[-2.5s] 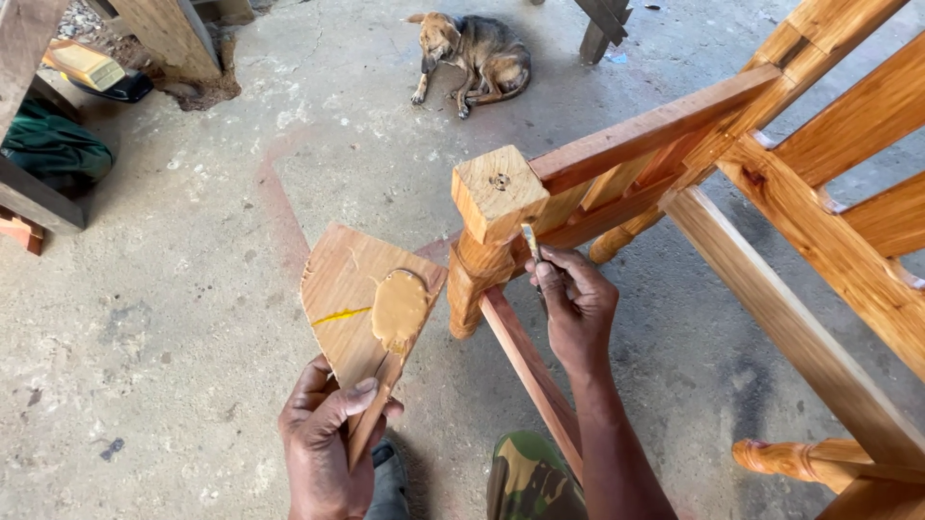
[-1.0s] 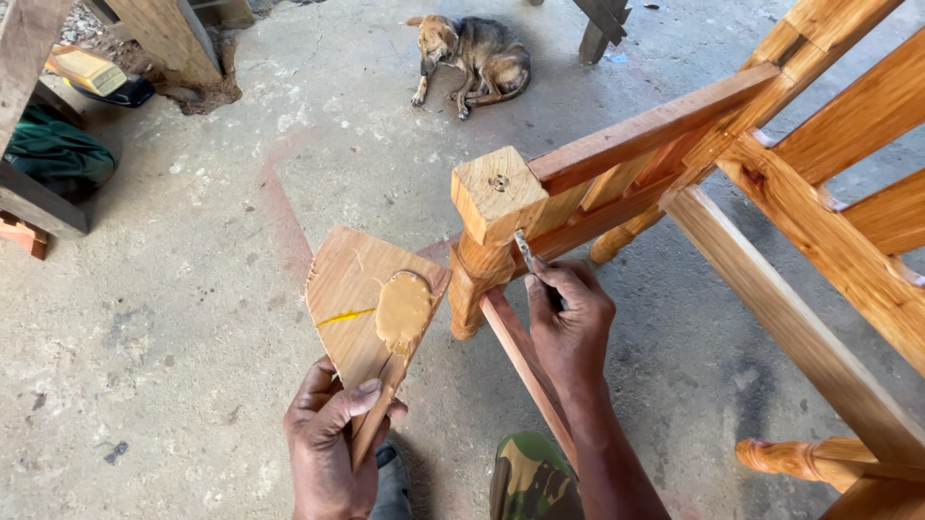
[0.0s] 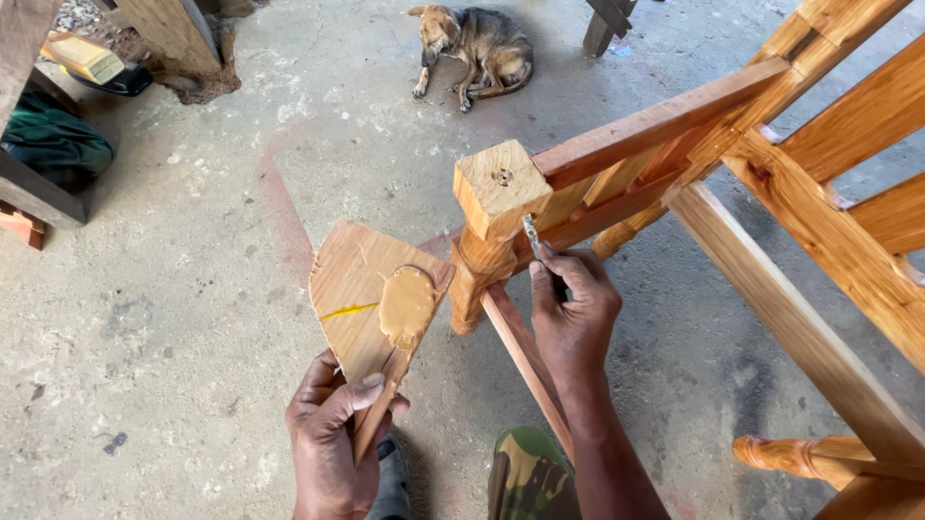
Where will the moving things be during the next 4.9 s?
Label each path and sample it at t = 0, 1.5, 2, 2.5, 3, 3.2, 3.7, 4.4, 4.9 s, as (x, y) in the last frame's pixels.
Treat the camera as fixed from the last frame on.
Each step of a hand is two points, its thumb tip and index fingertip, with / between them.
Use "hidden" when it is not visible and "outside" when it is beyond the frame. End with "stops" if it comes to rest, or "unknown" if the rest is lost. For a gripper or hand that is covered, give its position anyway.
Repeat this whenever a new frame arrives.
narrow metal chisel with dark handle: (539, 251) (464, 362) (535, 254) (529, 260) (538, 254) (528, 257) (475, 346) (469, 354) (467, 355)
right hand: (534, 268)/(537, 256) (476, 374)/(465, 367) (531, 267)/(537, 255) (528, 273)/(531, 262) (532, 266)/(533, 258) (526, 269)/(529, 261) (485, 354)/(478, 339) (483, 359)/(472, 341) (490, 356)/(479, 337)

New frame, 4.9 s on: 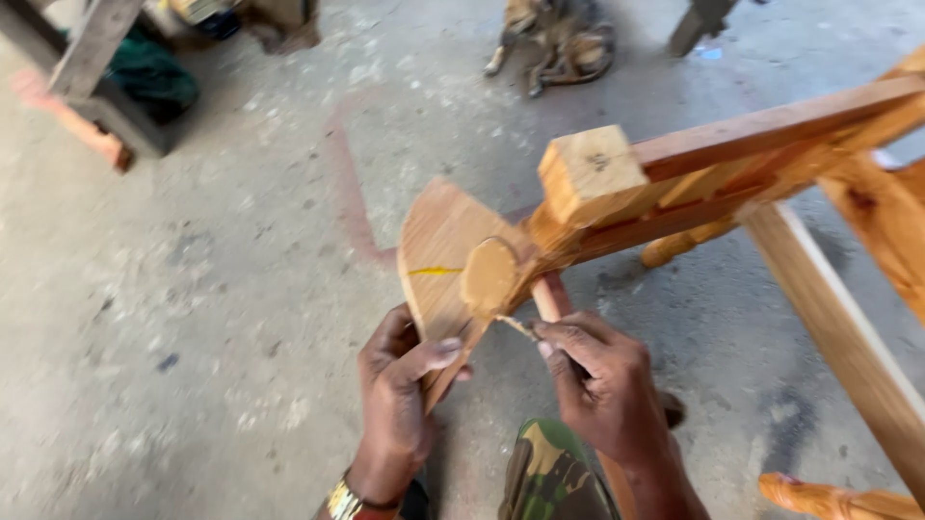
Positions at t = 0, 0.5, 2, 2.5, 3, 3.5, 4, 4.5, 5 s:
narrow metal chisel with dark handle: (530, 334) (602, 244) (603, 240) (596, 244) (598, 250) (600, 242) (598, 236) (606, 239) (601, 245)
right hand: (553, 339)/(545, 318) (603, 253)/(601, 238) (597, 250)/(603, 241) (593, 254)/(598, 246) (593, 258)/(598, 248) (602, 250)/(598, 237) (594, 244)/(597, 234) (601, 252)/(606, 243) (599, 258)/(603, 250)

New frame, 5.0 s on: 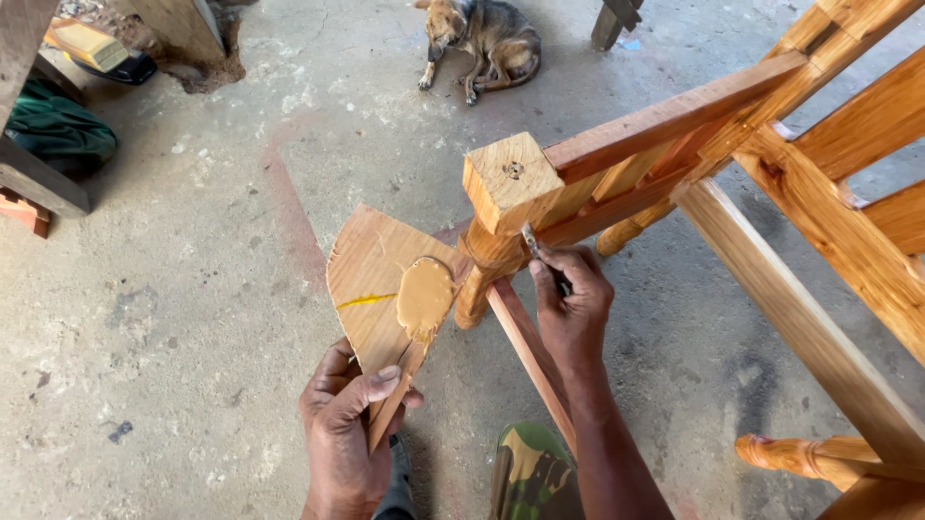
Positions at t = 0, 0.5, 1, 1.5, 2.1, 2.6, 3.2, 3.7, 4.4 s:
wedge-shaped wooden board with tan filler: (389, 302) (395, 300) (393, 299) (396, 301) (400, 300) (412, 296) (407, 289) (393, 290) (396, 291)
narrow metal chisel with dark handle: (535, 251) (540, 252) (542, 258) (552, 261) (519, 308) (491, 332) (485, 325) (534, 280) (550, 229)
left hand: (389, 375)/(383, 332) (390, 370)/(385, 333) (384, 370)/(380, 335) (387, 373)/(385, 337) (394, 369)/(390, 336) (409, 367)/(406, 329) (411, 363)/(402, 327) (394, 361)/(385, 328) (396, 360)/(382, 326)
right hand: (535, 264)/(538, 255) (538, 264)/(542, 255) (541, 268)/(543, 258) (551, 269)/(549, 259) (530, 319)/(521, 302) (502, 338)/(500, 324) (497, 336)/(491, 322) (537, 288)/(532, 283) (554, 237)/(553, 227)

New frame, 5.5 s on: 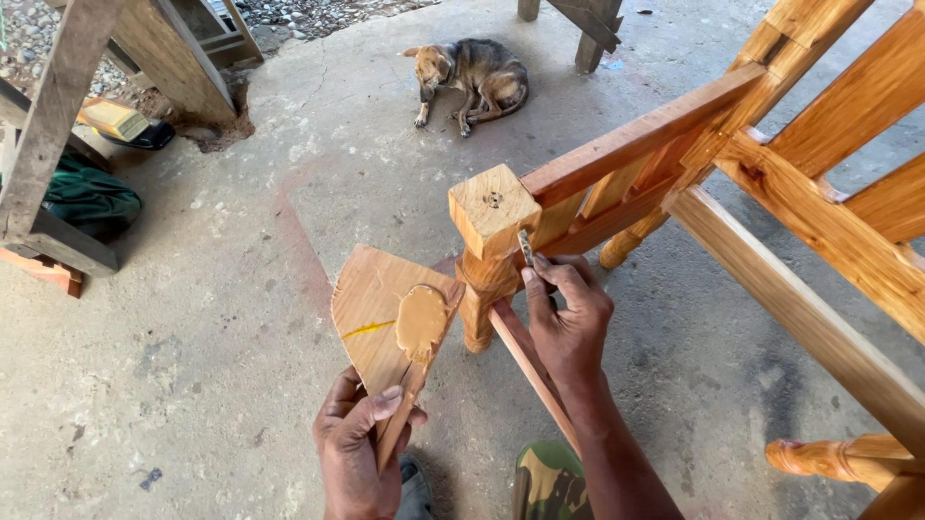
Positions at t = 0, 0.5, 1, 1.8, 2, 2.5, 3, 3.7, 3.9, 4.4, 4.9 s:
right hand: (526, 270)/(531, 268) (523, 270)/(529, 269) (524, 270)/(527, 270) (522, 270)/(528, 272) (520, 274)/(524, 275) (522, 269)/(527, 270) (518, 272)/(525, 273) (514, 271)/(520, 274) (519, 276)/(523, 277) (519, 267)/(523, 269) (509, 275)/(514, 279)

